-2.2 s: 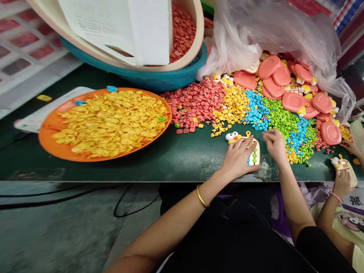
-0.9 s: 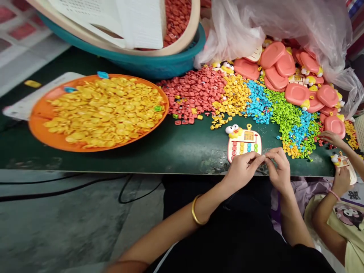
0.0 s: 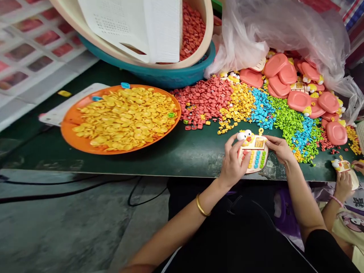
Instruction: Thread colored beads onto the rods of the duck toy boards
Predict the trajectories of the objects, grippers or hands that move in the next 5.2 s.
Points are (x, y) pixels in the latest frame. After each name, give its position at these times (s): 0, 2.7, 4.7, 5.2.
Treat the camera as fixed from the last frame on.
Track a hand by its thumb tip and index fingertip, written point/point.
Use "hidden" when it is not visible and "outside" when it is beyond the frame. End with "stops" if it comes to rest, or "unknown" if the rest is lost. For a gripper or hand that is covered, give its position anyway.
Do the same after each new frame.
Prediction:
duck toy board: (299, 101) hidden (246, 159) (246, 159)
left hand: (249, 153)/(242, 140) (242, 159)/(244, 154) unknown

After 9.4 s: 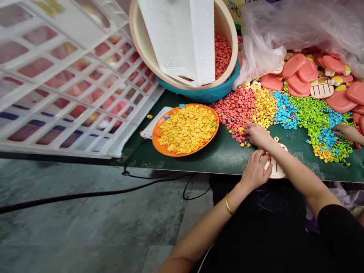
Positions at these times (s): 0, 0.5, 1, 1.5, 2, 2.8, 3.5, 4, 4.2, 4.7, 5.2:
left hand: (271, 165)/(271, 157) (270, 163)/(269, 154) (272, 164)/(269, 155) (271, 163)/(273, 151) (272, 163)/(270, 155) (272, 162)/(271, 155) (271, 165)/(279, 154) unknown
right hand: (248, 134)/(245, 136) (284, 151)/(278, 151) (248, 142)/(247, 142) (285, 145)/(284, 145) (279, 151)/(272, 149) (286, 152)/(281, 148) (270, 130)/(269, 132) (201, 104)/(197, 92) (268, 129)/(264, 128) (284, 156)/(277, 151) (280, 156)/(274, 150)

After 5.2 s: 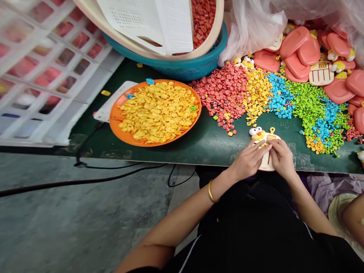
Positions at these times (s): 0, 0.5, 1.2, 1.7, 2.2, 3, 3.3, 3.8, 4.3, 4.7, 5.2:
duck toy board: (267, 151) (268, 151) (268, 150) (269, 150) (267, 147) (266, 154) (266, 153) (266, 150) (266, 146) stops
left hand: (262, 158)/(272, 146) (262, 154)/(268, 139) (268, 158)/(262, 154) (268, 159)/(268, 146) (268, 157)/(270, 150) (267, 162)/(268, 149) (267, 160)/(267, 150) (267, 157)/(270, 147) (269, 153)/(266, 142) (270, 150)/(274, 138) (275, 154)/(272, 143)
right hand: (271, 148)/(265, 142) (271, 150)/(269, 140) (266, 143)/(259, 146) (235, 125)/(231, 128) (280, 139)/(275, 138) (256, 123)/(253, 126) (279, 141)/(273, 141) (280, 126)/(272, 122) (277, 134)/(272, 133) (284, 122)/(280, 119) (280, 131)/(276, 130)

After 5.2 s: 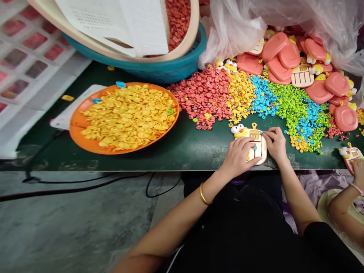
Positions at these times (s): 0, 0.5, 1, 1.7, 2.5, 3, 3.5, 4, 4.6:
left hand: (260, 157)/(257, 145) (260, 157)/(256, 149) (260, 156)/(254, 150) (259, 155)/(261, 140) (258, 154)/(266, 146) (261, 156)/(259, 141) (260, 154)/(261, 144) (262, 152)/(266, 140) (262, 153)/(261, 141)
right hand: (265, 133)/(261, 133) (264, 131)/(262, 132) (261, 140)/(256, 140) (261, 133)/(259, 132) (264, 135)/(258, 133) (262, 122)/(259, 120) (265, 133)/(262, 134) (286, 119)/(283, 118) (263, 132)/(259, 132)

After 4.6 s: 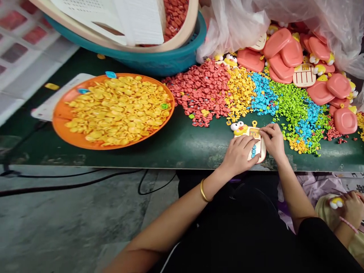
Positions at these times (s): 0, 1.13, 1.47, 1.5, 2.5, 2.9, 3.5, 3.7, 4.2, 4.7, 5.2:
left hand: (260, 154)/(260, 141) (265, 157)/(263, 134) (265, 155)/(257, 123) (265, 155)/(258, 123) (265, 152)/(260, 127) (265, 157)/(267, 142) (268, 150)/(269, 156) (266, 147)/(266, 149) (263, 152)/(265, 144) (248, 141)/(238, 126) (246, 141)/(238, 127)
right hand: (262, 132)/(258, 132) (270, 125)/(265, 122) (263, 134)/(255, 130) (264, 134)/(255, 131) (265, 134)/(260, 134) (284, 139)/(280, 140) (269, 154)/(264, 149) (268, 148)/(264, 144) (264, 134)/(261, 135) (261, 135)/(263, 138) (260, 134)/(257, 136)

